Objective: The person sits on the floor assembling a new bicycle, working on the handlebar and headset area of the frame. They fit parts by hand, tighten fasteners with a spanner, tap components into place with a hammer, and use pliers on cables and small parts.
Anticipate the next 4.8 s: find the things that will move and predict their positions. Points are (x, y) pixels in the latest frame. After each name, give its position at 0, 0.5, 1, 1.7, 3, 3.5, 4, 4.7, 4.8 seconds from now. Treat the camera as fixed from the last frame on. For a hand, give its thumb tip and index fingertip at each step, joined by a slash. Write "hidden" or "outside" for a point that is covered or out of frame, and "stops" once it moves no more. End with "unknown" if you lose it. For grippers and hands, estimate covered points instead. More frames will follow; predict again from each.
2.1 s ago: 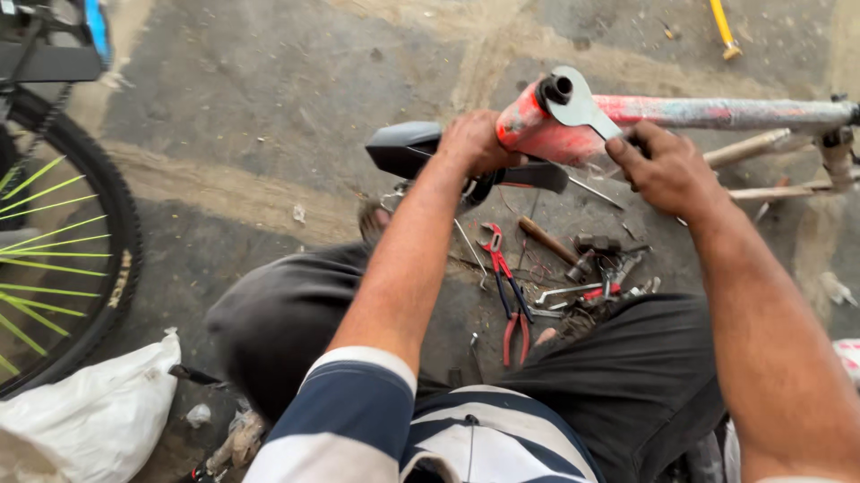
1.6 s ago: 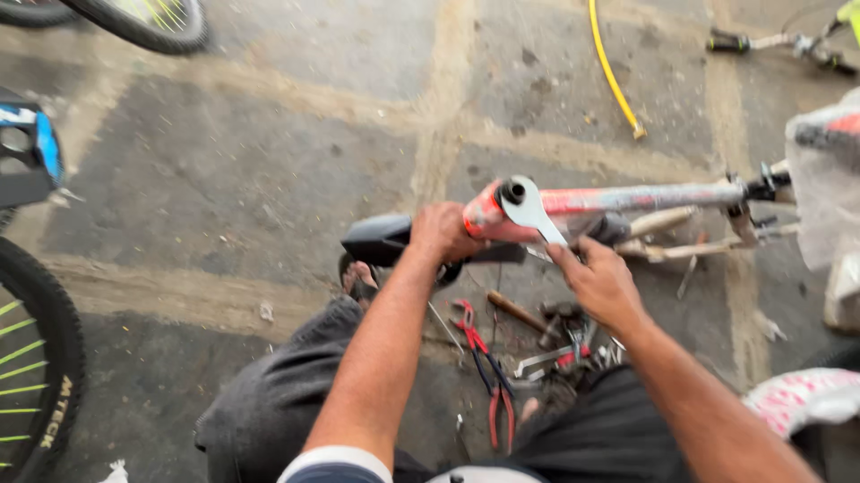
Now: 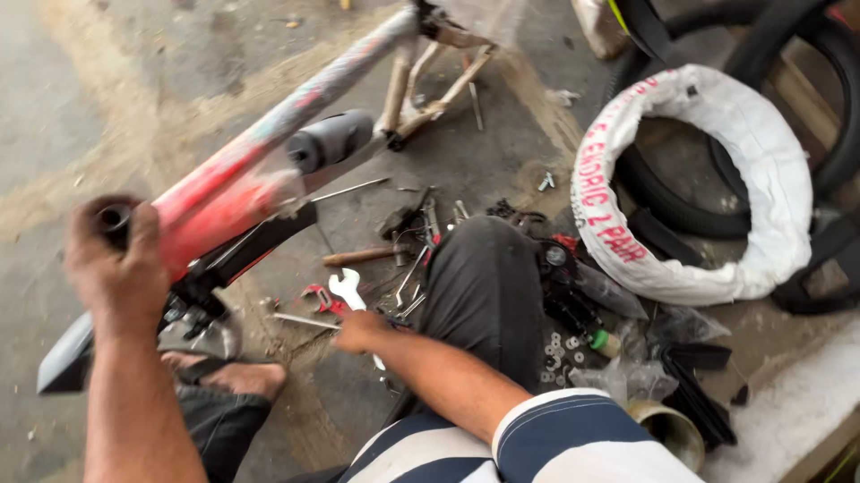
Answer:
large flat silver spanner: (359, 311) (339, 322) stops
red and grey bicycle frame: (275, 145) (264, 159) (253, 174) (162, 229) (162, 229) (162, 229) (162, 229) (235, 140) (233, 138)
small black headset ring: hidden hidden (546, 300) (377, 227) (303, 292) (152, 278) outside (122, 199) (127, 196)
right hand: (329, 344)/(343, 321) (336, 381)/(333, 352) (526, 288)/(532, 276) (365, 247)/(367, 231) (289, 313)/(276, 292) (29, 326)/outside outside outside outside

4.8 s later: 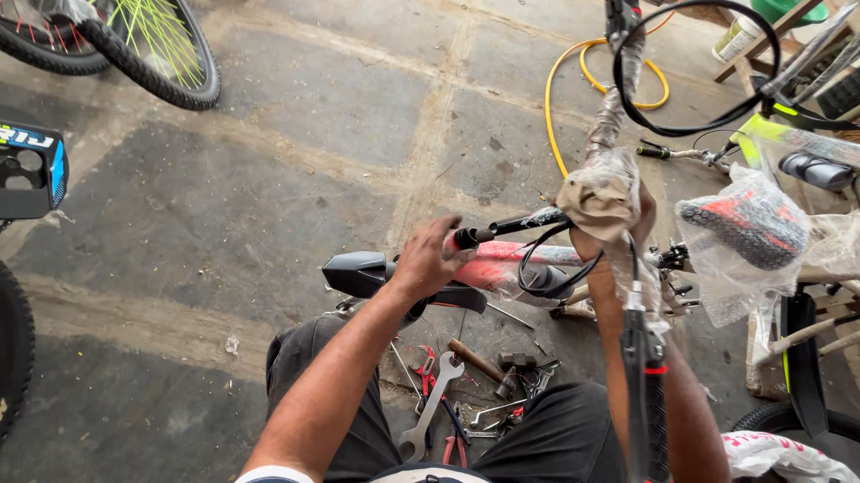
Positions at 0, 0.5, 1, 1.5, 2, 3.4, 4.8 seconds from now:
red and grey bicycle frame: (544, 260) (540, 260) (547, 260) (550, 266) (516, 272) (566, 273) (559, 267)
wrapped handlebar with stem and brake levers: (605, 192) (573, 182) (539, 154) (550, 166) (525, 178) (489, 187) (480, 173)
wooden-handled hammer: (481, 365) (481, 365) (481, 365) (481, 365) (481, 365) (481, 365) (620, 294)
left hand: (472, 256)/(458, 218) (477, 239)/(475, 227) (480, 248)/(473, 226) (497, 252)/(486, 216) (503, 246)/(481, 243) (464, 225)/(464, 234) (482, 245)/(477, 231)
right hand: (580, 189)/(584, 185) (551, 169)/(572, 148) (526, 167)/(548, 144) (531, 182)/(544, 165) (537, 187)/(530, 174) (589, 302)/(579, 305) (622, 314)/(604, 303)

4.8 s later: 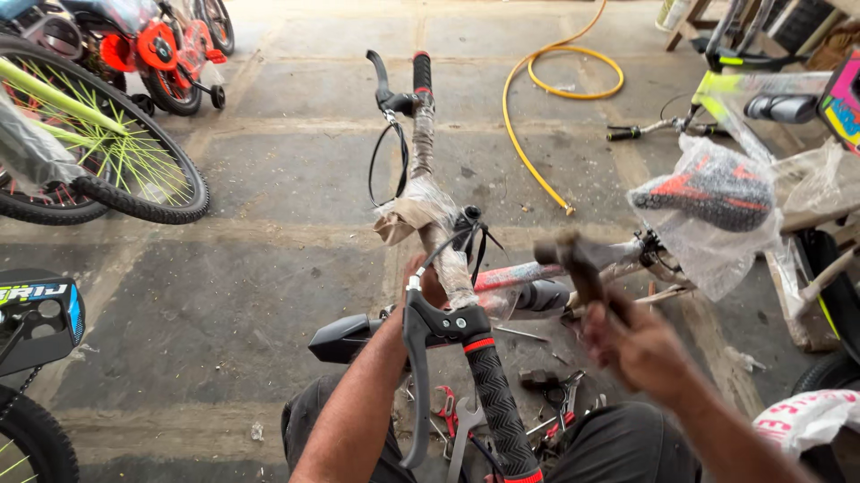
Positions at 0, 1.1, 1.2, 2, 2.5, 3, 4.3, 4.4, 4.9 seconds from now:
wrapped handlebar with stem and brake levers: (430, 212) (431, 218) (430, 216) (447, 217) (435, 226) (423, 228) (411, 239) (414, 242) (424, 236)
wooden-handled hammer: (589, 288) (574, 181) (566, 185) (569, 179) (535, 220) (519, 224) hidden hidden (524, 415)
left hand: (460, 274)/(453, 261) (448, 270)/(445, 262) (439, 260)/(439, 254) (461, 284)/(436, 247) (453, 287)/(428, 247) (409, 258)/(441, 267) (445, 300)/(404, 261) (446, 304)/(404, 261) (435, 332)/(394, 282)
right hand: (593, 308)/(578, 301) (570, 202)/(573, 156) (553, 212)/(558, 164) (551, 217)/(558, 170) (531, 237)/(523, 202) (517, 241)/(511, 206) (516, 344)/(499, 340) (549, 375)/(505, 342) (526, 440)/(515, 359)

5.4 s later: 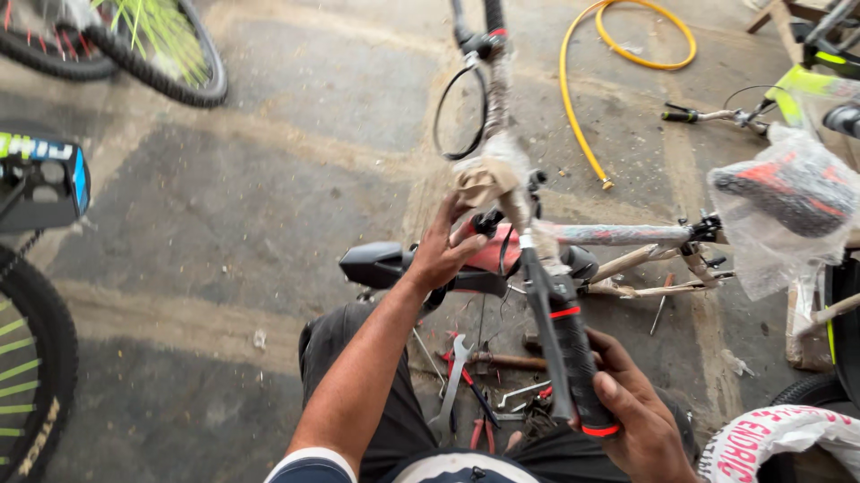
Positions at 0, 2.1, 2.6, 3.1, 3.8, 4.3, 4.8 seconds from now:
red and grey bicycle frame: (585, 239) (515, 264) (520, 257) (536, 256) (533, 259) (535, 250) (538, 251)
wrapped handlebar with stem and brake levers: (501, 174) (437, 214) (448, 205) (455, 195) stops
left hand: (480, 238)/(454, 190) (470, 241)/(460, 229) (492, 237)/(483, 223) (503, 234)/(489, 214) stops

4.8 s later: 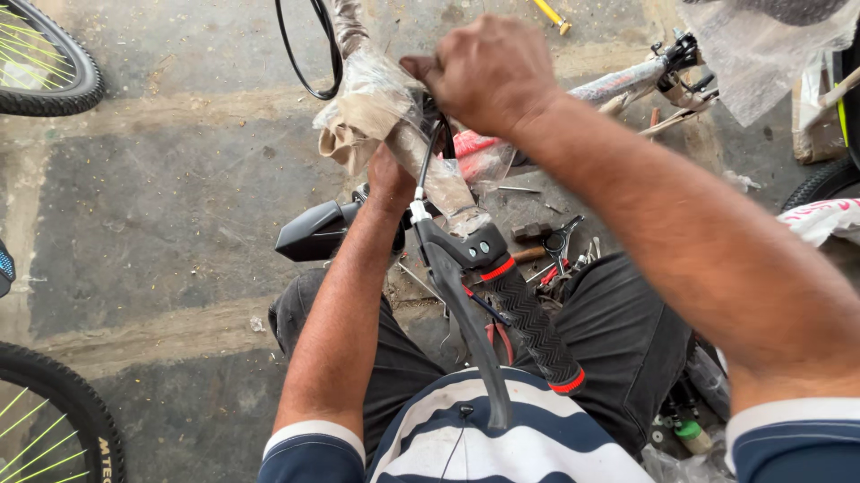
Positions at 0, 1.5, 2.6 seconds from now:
red and grey bicycle frame: (490, 145) (520, 123) (498, 137)
wrapped handlebar with stem and brake levers: (380, 107) (413, 100) (288, 251)
left hand: (442, 140)/(420, 118) (445, 125)/(445, 111) (402, 132)/(387, 137)
right hand: (416, 59)/(469, 83) outside (603, 367)/(614, 362)

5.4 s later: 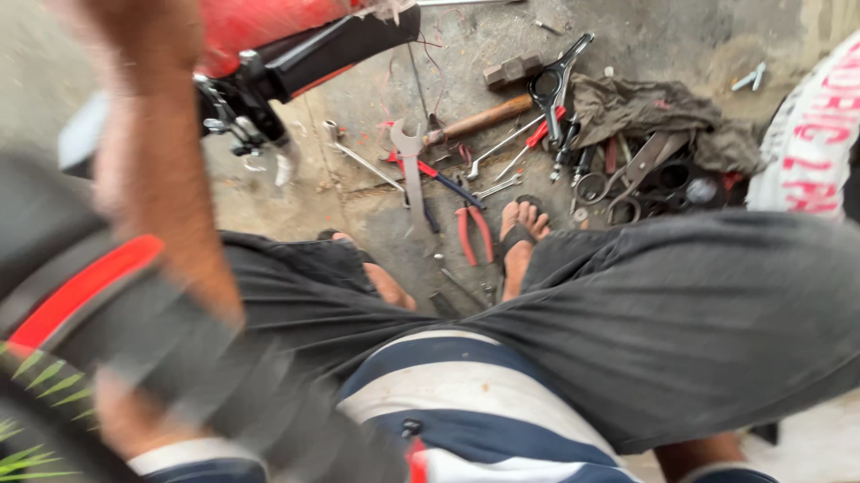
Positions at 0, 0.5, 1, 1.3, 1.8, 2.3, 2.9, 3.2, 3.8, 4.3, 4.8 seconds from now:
right hand: (587, 266)/(587, 248) (556, 317)/(561, 301) (536, 300)/(538, 284) (551, 265)/(550, 251) unknown

